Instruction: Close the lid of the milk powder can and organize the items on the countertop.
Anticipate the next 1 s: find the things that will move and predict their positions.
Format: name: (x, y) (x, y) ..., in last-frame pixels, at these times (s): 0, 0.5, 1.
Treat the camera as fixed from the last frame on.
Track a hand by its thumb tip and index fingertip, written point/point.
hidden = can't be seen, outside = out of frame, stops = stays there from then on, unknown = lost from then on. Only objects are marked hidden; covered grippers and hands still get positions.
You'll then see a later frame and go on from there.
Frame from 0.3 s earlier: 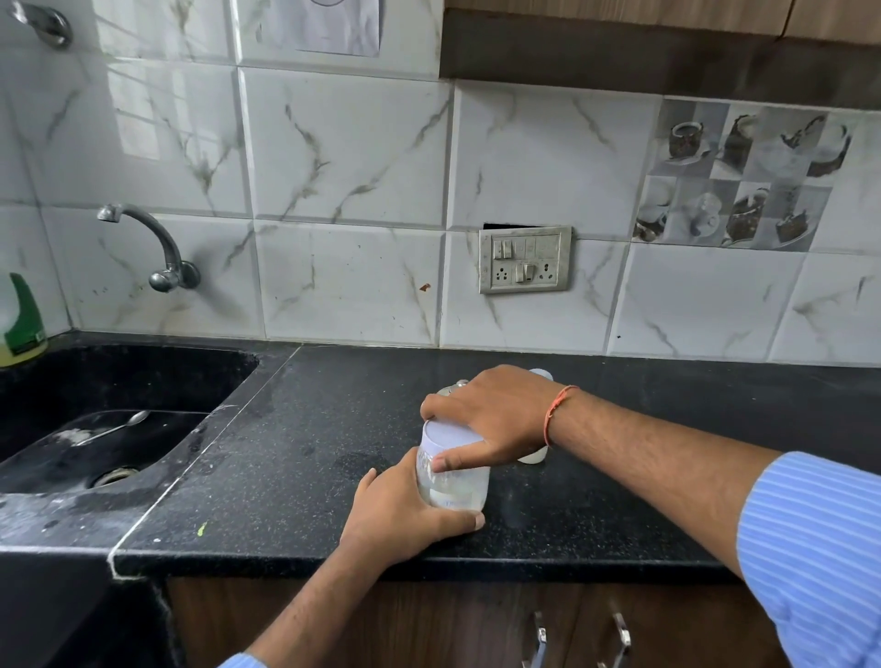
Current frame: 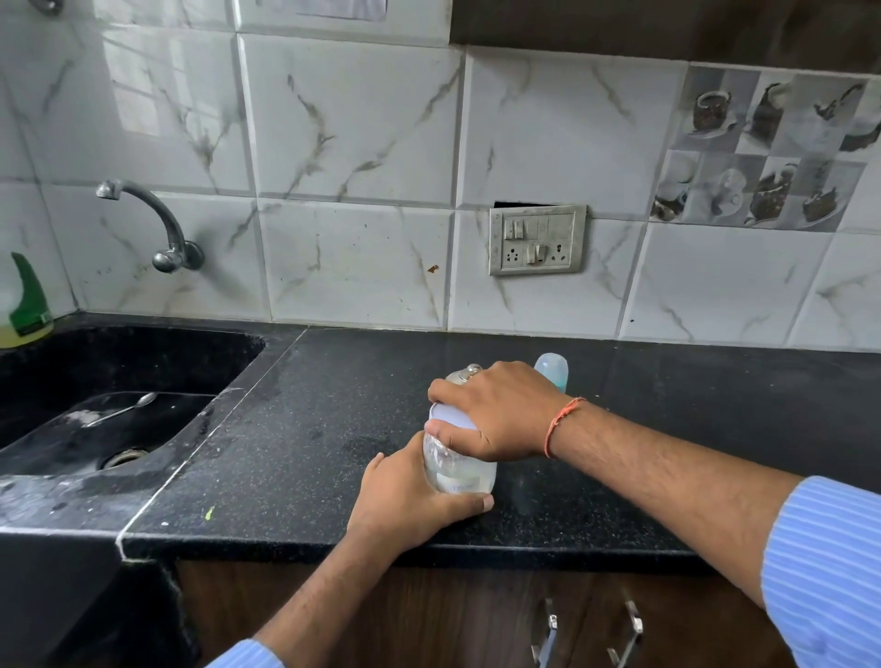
clear jar with lavender lid: (460, 452) (397, 423) (380, 395)
left hand: (490, 496)/(454, 450) (429, 473)/(375, 421) (407, 430)/(359, 398)
right hand: (432, 423)/(443, 399) (534, 430)/(552, 411) (532, 425)/(559, 401)

